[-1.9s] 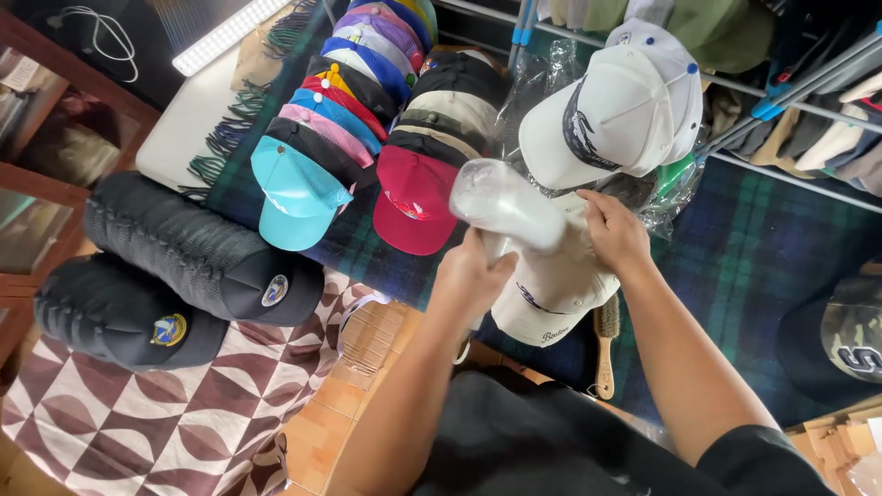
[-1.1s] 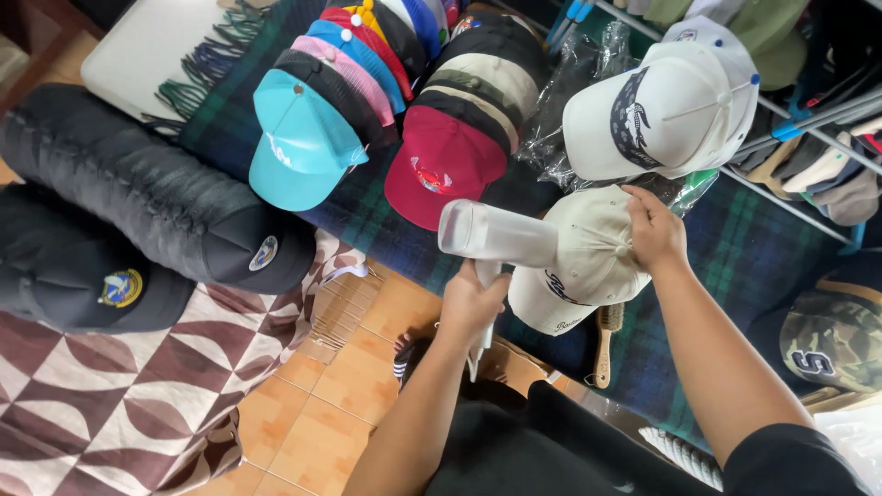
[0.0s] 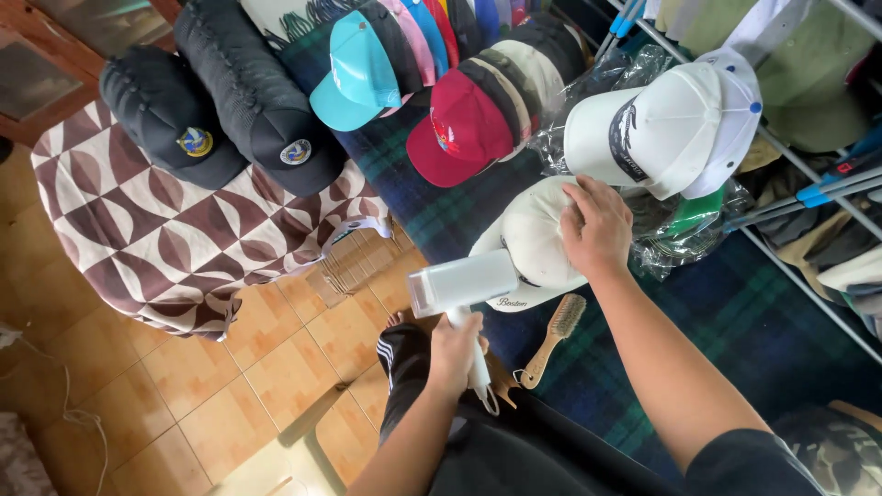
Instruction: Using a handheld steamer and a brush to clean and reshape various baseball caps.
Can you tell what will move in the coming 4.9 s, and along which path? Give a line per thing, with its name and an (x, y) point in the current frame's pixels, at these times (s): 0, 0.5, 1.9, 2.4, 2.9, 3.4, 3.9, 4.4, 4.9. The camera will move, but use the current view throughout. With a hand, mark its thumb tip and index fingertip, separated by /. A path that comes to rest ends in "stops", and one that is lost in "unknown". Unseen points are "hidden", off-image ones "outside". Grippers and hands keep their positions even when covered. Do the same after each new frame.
white handheld steamer: (462, 287) (456, 261) (481, 304) (638, 314) (566, 353) (525, 345) (640, 368) (646, 301) (645, 308)
cream Red Sox cap: (535, 241) (539, 241) (567, 236) (574, 232) (559, 246) (561, 251) (559, 252) (571, 250) (572, 255)
left hand: (483, 318)/(478, 322) (467, 301)/(459, 299) (480, 344)/(456, 364) (580, 332)/(603, 335) (594, 238)/(613, 238) (591, 238)/(611, 236) (593, 236)/(612, 233) (589, 233)/(612, 221) (592, 227)/(613, 221)
right hand: (568, 207)/(565, 186) (567, 208)/(565, 185) (629, 207)/(617, 185) (607, 331)/(590, 330) (538, 343)/(512, 348) (516, 338)/(491, 342) (605, 363)/(623, 379) (620, 314)/(632, 327) (534, 342)/(561, 332)

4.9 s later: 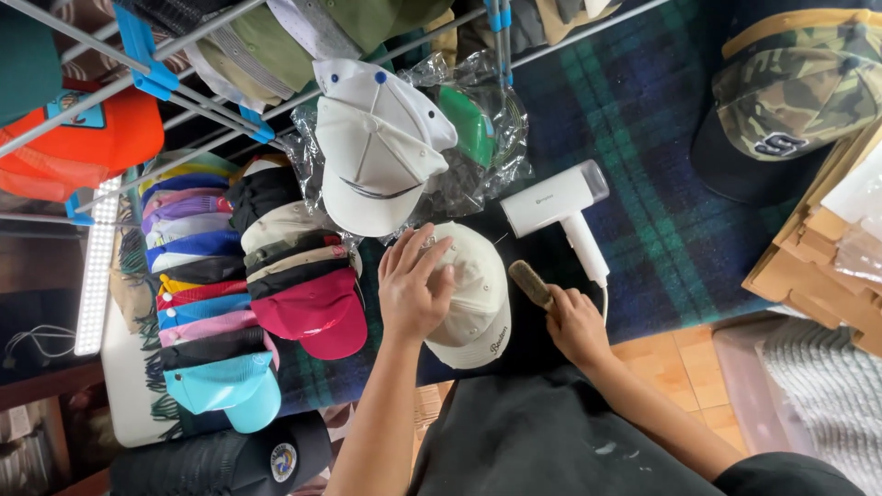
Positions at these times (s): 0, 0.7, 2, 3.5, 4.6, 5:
cream Red Sox cap: (469, 296) (452, 308) (446, 314) (448, 296) (469, 301) (460, 290)
wooden brush: (537, 289) (508, 302) (419, 366) (525, 250) (363, 324) (450, 228)
left hand: (448, 265)/(450, 241) (450, 259)/(452, 228) (446, 256)/(448, 227) (379, 296)/(394, 272) (428, 337)/(445, 344) (409, 337)/(427, 329)
right hand: (549, 316)/(549, 286) (520, 319)/(527, 296) (443, 381)/(427, 370) (552, 269)/(543, 254) (364, 336)/(382, 294) (481, 240)/(479, 216)

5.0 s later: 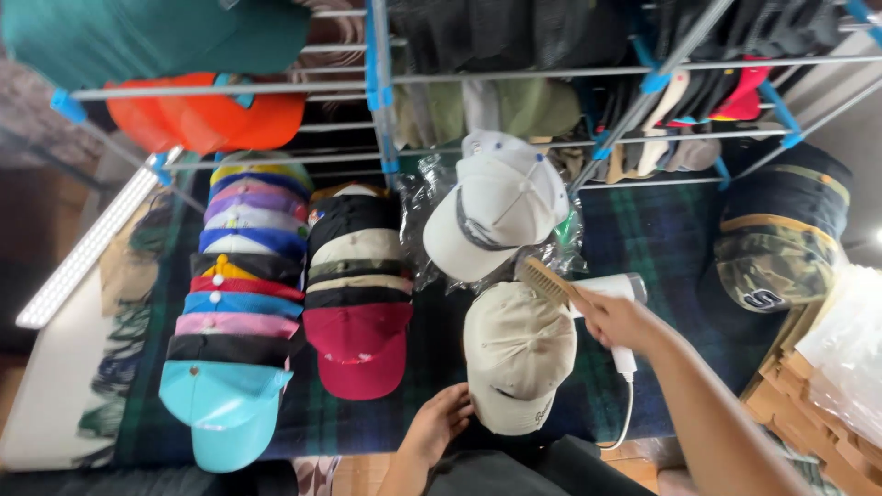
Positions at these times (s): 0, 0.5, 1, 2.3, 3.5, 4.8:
cream Red Sox cap: (518, 351) (512, 351) (518, 351) (601, 419) (525, 382) (652, 363)
wooden brush: (554, 287) (580, 374) stops
left hand: (457, 388)/(470, 386) (462, 347)/(457, 332) (468, 360)/(456, 338) (539, 426)/(539, 409) (464, 360)/(464, 363) (611, 306)/(618, 309)
right hand: (578, 304)/(567, 286) (586, 382)/(586, 367) (568, 351)/(569, 317) (658, 366)/(640, 357) (578, 338)/(571, 331) (700, 369)/(666, 339)

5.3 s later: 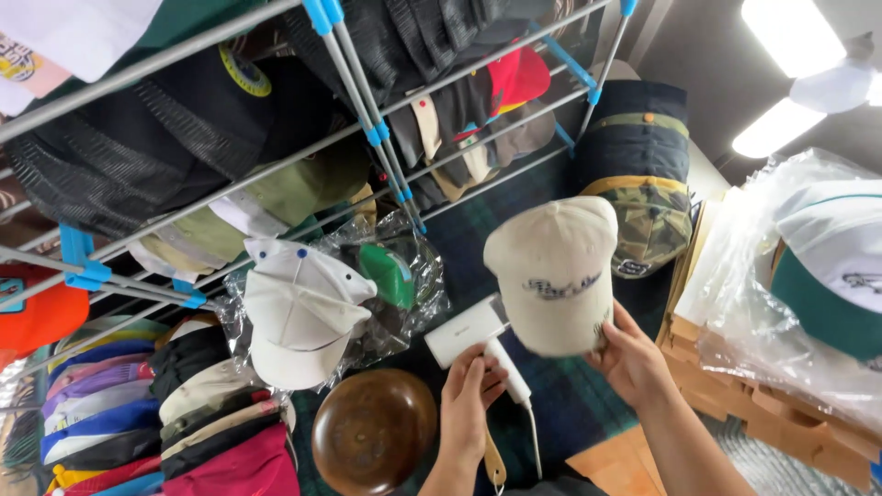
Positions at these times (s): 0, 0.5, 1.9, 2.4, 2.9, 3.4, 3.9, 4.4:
cream Red Sox cap: (554, 273) (500, 205) (494, 196) stops
maroon Stitch cap: (237, 467) (237, 467) (237, 467) (237, 467) (237, 467) (237, 467) (233, 475) outside
left hand: (476, 360)/(484, 348) (387, 402)/(391, 391) (409, 394)/(413, 386) (411, 397)/(415, 388) (394, 439)/(395, 418) outside outside outside/(251, 478)
right hand: (605, 322)/(599, 290) (539, 235)/(536, 217) (520, 239)/(531, 231) (536, 252)/(538, 249) (467, 396)/(459, 384) outside/(315, 470) outside (338, 465)/(325, 465)

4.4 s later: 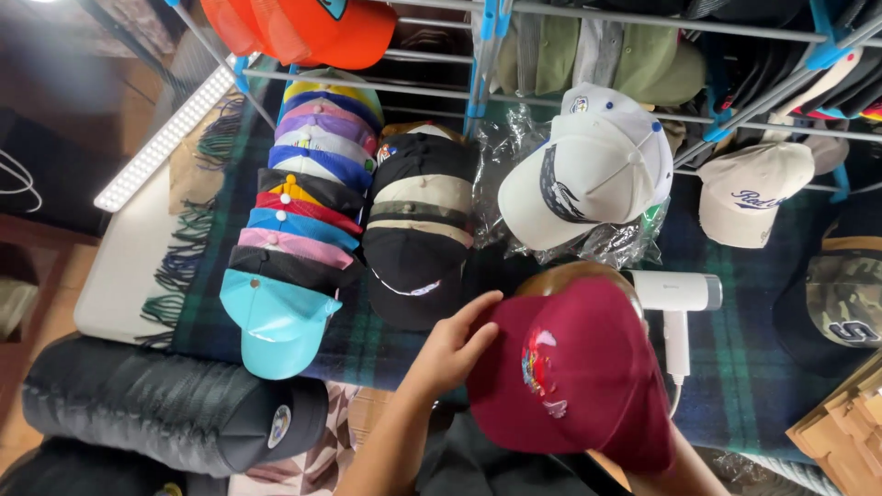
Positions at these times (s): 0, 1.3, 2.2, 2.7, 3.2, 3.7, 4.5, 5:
wooden brush: (626, 380) (626, 380) (626, 380) (629, 362) (631, 344) (620, 357) (606, 260) (633, 417)
maroon Stitch cap: (572, 369) (580, 334) (588, 340) stops
left hand: (493, 325)/(499, 292) (542, 382)/(512, 382) (516, 338)/(505, 316) (544, 289)/(548, 268) (512, 321)/(531, 313) (533, 277)/(531, 264) (591, 256)/(582, 260) (590, 261)/(586, 257)
right hand: (538, 328)/(519, 321) (637, 267)/(619, 263) (675, 313)/(646, 290) (648, 328)/(636, 299) (618, 363)/(628, 345) (604, 392)/(625, 380) (626, 281)/(619, 278) (649, 435)/(629, 419)

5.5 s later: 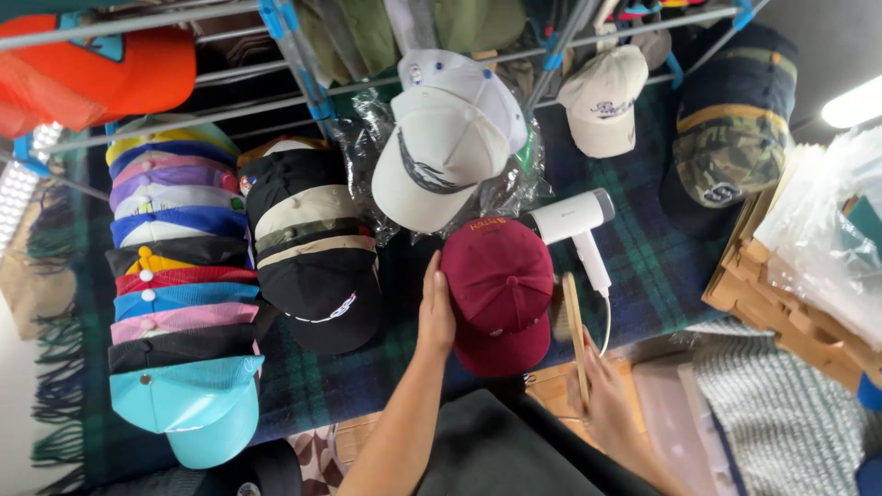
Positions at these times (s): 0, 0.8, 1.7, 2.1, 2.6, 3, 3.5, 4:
wooden brush: (573, 328) (516, 239) (430, 241) (555, 234) (515, 269) (569, 257) (529, 208) (561, 269)
maroon Stitch cap: (498, 293) (503, 292) (502, 296) (498, 294) (497, 303) (494, 297) (480, 301) (488, 298)
left hand: (434, 270)/(436, 253) (486, 351)/(477, 339) (480, 355)/(477, 346) (480, 348)/(480, 339) (478, 337)/(476, 329) (481, 334)/(470, 328) (467, 342)/(459, 341) (473, 327)/(465, 322)
right hand: (589, 354)/(580, 328) (538, 281)/(532, 250) (455, 235)/(452, 230) (577, 248)/(575, 245) (559, 286)/(544, 275) (606, 272)/(585, 259) (557, 234)/(539, 214) (588, 295)/(576, 281)

